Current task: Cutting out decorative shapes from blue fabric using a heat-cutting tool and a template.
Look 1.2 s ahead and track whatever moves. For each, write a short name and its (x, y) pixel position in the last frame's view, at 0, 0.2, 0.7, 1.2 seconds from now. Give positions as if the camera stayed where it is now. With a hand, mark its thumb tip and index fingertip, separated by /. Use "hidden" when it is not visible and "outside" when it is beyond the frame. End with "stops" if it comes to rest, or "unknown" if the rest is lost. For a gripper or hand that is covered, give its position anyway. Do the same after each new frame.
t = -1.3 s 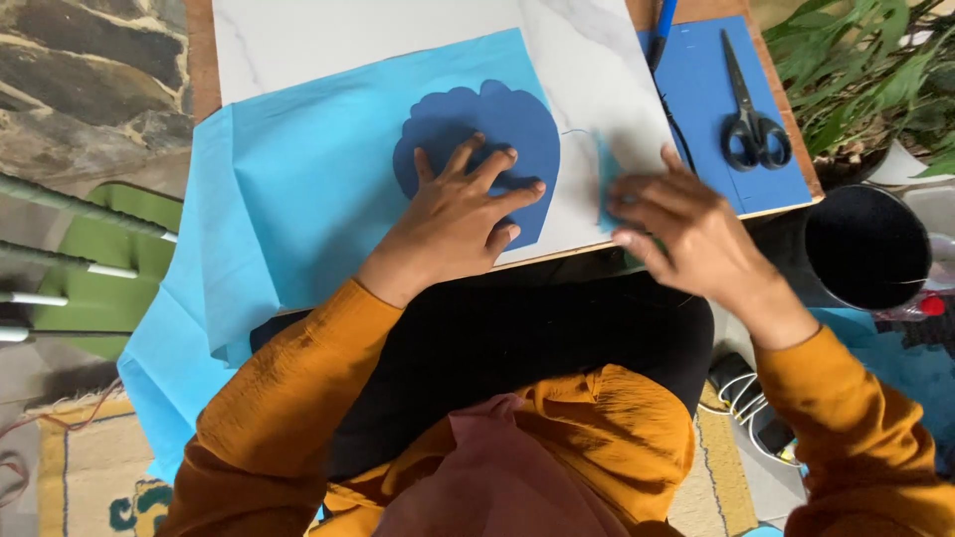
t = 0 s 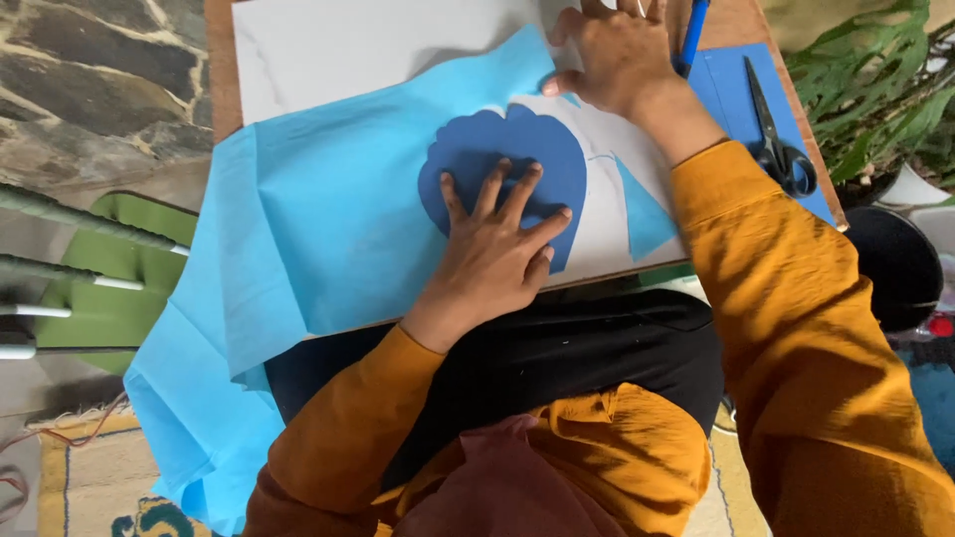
large light blue fabric sheet: (306, 231) (303, 235) (293, 243) (257, 255)
left hand: (544, 254)/(564, 216) (542, 255)/(562, 217) (546, 256)/(561, 216) (513, 224)/(523, 193)
right hand: (554, 92)/(566, 41) (505, 98)/(506, 31) (439, 60)/(400, 2) (448, 114)/(424, 57)

